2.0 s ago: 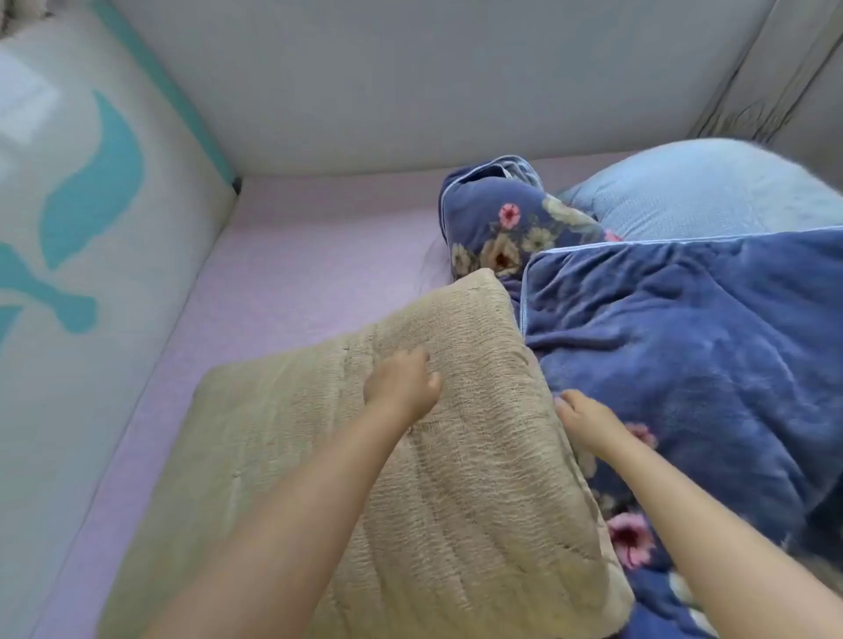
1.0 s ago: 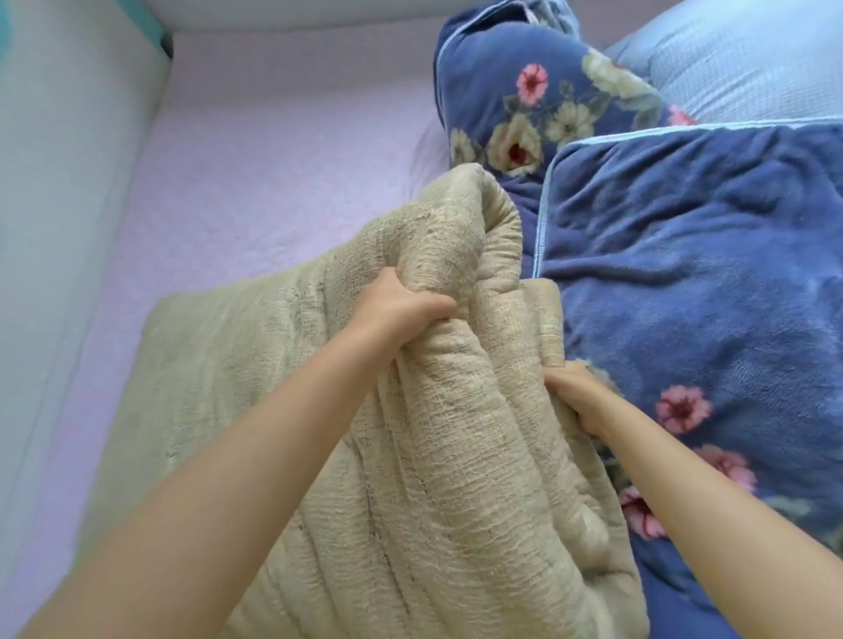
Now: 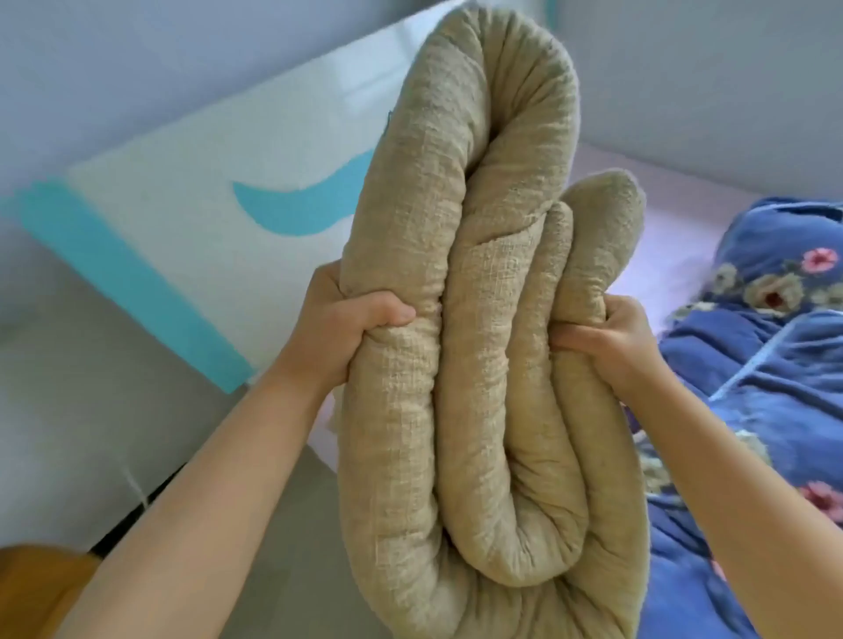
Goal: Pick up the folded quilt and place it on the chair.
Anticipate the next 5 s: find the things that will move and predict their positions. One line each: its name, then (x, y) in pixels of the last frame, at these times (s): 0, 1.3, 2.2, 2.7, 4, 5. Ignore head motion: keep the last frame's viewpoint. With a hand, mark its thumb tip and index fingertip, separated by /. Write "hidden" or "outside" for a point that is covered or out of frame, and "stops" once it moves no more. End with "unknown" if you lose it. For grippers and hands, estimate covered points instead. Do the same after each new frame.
folded beige quilt: (481, 343) hidden outside outside outside outside
right hand: (544, 335)/(549, 330) outside outside outside outside outside

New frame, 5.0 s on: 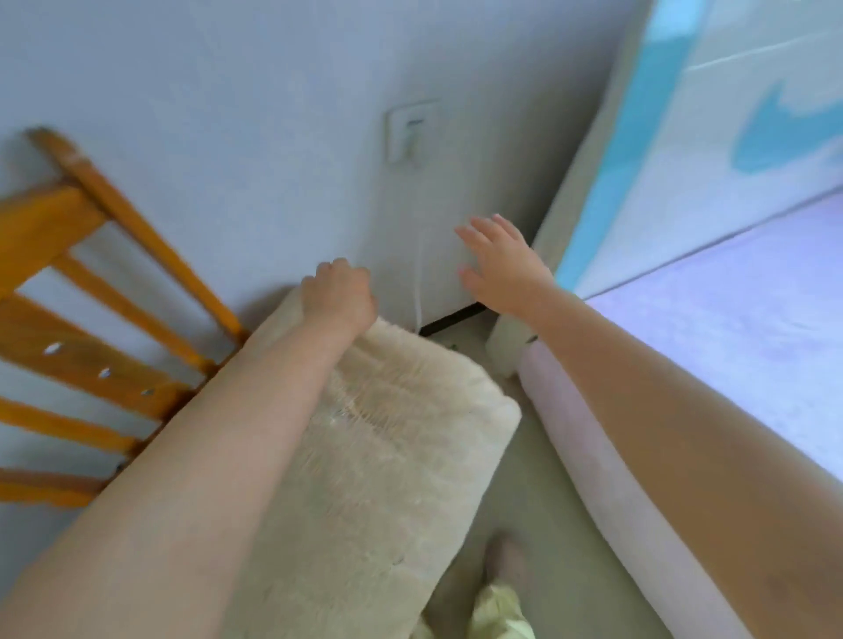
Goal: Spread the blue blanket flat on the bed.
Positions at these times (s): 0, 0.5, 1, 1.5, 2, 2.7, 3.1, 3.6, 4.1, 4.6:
left hand: (363, 289)/(352, 277) outside outside outside outside outside outside outside outside outside
right hand: (462, 262)/(459, 223) outside outside outside outside outside outside outside outside outside

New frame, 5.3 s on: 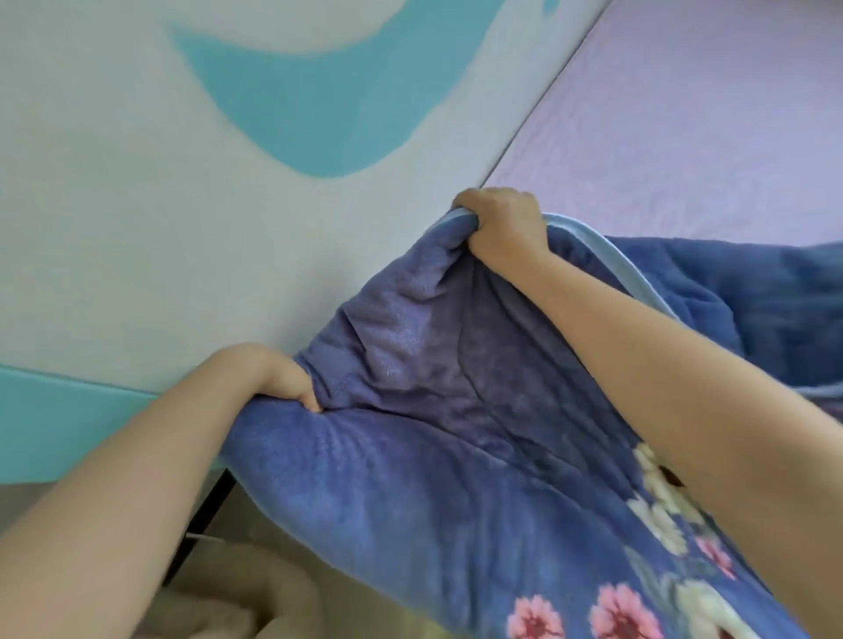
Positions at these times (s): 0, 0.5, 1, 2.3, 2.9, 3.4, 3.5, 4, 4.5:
blue floral blanket: (540, 435) (591, 427) (615, 417) (616, 444) (654, 367) (654, 367) (654, 367) (712, 227) (716, 189)
left hand: (313, 422)/(303, 433) (371, 433)/(339, 426) (413, 397)/(390, 341) (392, 526)/(382, 553) (431, 382)/(420, 368) (541, 265)/(526, 237) (561, 250)/(549, 210) (616, 122)/(597, 104) (653, 108)/(639, 128)
right hand: (471, 221)/(455, 213) (519, 327)/(499, 281) (533, 544)/(579, 531) (549, 633)/(544, 607) (574, 391)/(570, 387) (654, 259)/(657, 235) (663, 234)/(670, 200) (671, 216)/(681, 183) (703, 137)/(717, 159)

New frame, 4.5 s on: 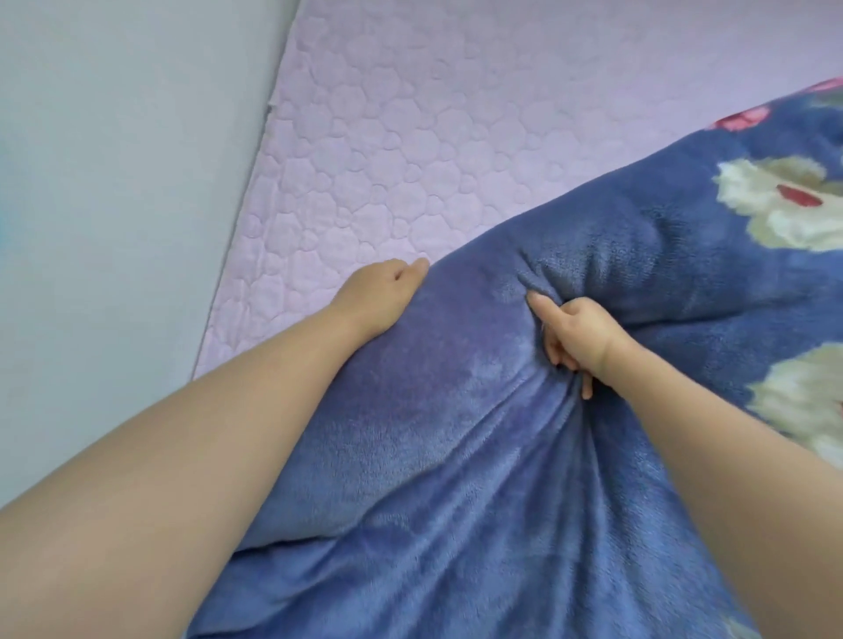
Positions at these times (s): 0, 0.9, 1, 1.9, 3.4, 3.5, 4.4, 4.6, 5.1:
blue floral blanket: (566, 435) (635, 342) (650, 347) (674, 533) (614, 310) (609, 289) (541, 226) (540, 240) (739, 57)
left hand: (417, 261)/(407, 301) (416, 272)/(402, 275) (407, 278)/(399, 284) (478, 433)/(430, 438) (386, 207)/(343, 163) (411, 157)/(359, 109) (400, 176)/(368, 128) (401, 174)/(371, 125) outside
right hand: (516, 297)/(551, 360) (516, 273)/(559, 332) (515, 271)/(560, 335) (677, 333)/(680, 337) (595, 149)/(581, 158) (628, 56)/(611, 54) (543, 95)/(567, 124) (584, 111)/(572, 134) outside

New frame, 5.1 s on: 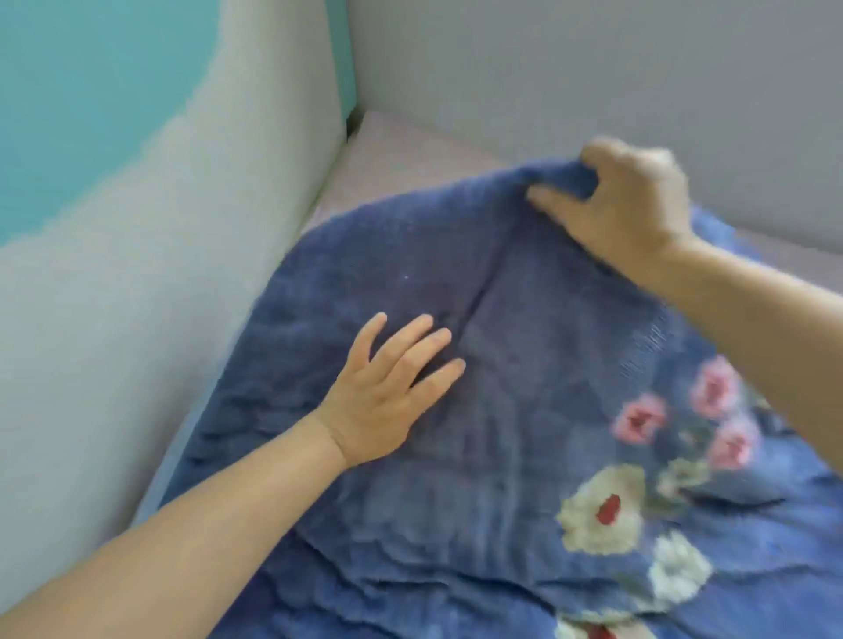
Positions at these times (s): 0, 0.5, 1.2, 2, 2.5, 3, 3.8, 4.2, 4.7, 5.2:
blue floral blanket: (514, 435) (489, 401) (466, 319) (472, 278) (473, 249) (465, 268) (446, 302) (432, 360) (423, 509) (423, 509)
left hand: (406, 366)/(447, 350) (367, 390)/(369, 354) (406, 243)/(396, 223) (410, 241)/(396, 237) (407, 238)/(399, 214) (405, 239)/(393, 227) (405, 245)/(395, 238) (418, 361)/(401, 331) (412, 341)/(401, 308) (408, 347)/(399, 313)
right hand: (525, 189)/(569, 198) (466, 404)/(471, 383) (460, 301)/(473, 306) (480, 215)/(488, 232) (477, 128)/(487, 125) (480, 178)/(494, 164) (443, 273)/(460, 265) (449, 267)/(462, 250) (452, 427)/(470, 404) (450, 431)/(475, 402)

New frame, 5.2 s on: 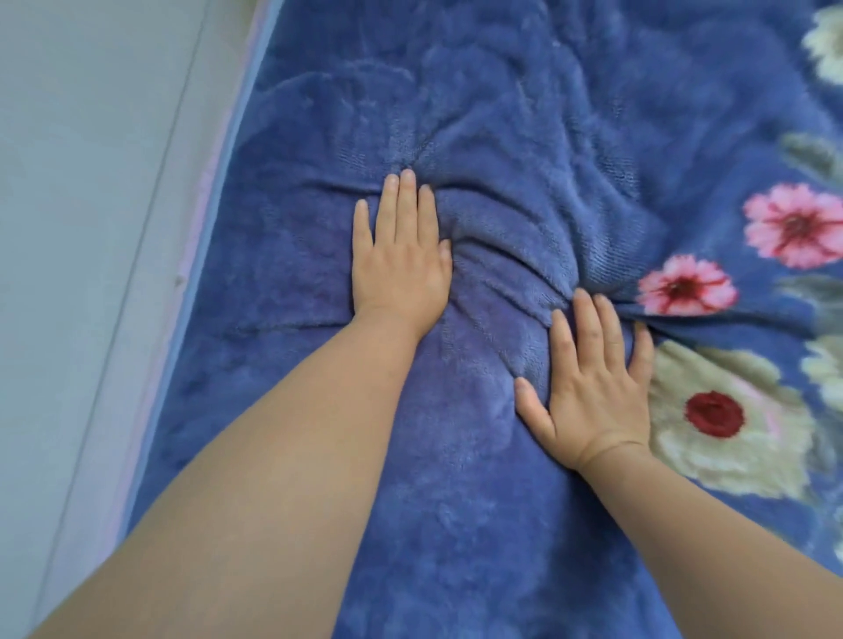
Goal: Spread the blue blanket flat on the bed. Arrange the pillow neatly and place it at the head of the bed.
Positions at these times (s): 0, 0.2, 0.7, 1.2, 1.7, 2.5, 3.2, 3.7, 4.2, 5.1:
left hand: (439, 230)/(417, 168) (449, 295)/(422, 239) (499, 549)/(460, 471) (503, 561)/(466, 449) outside/(491, 604) outside outside outside outside unknown
right hand: (519, 369)/(563, 314) (513, 370)/(556, 311) (520, 360)/(552, 294) outside/(634, 622) outside/(637, 594) outside outside outside outside unknown

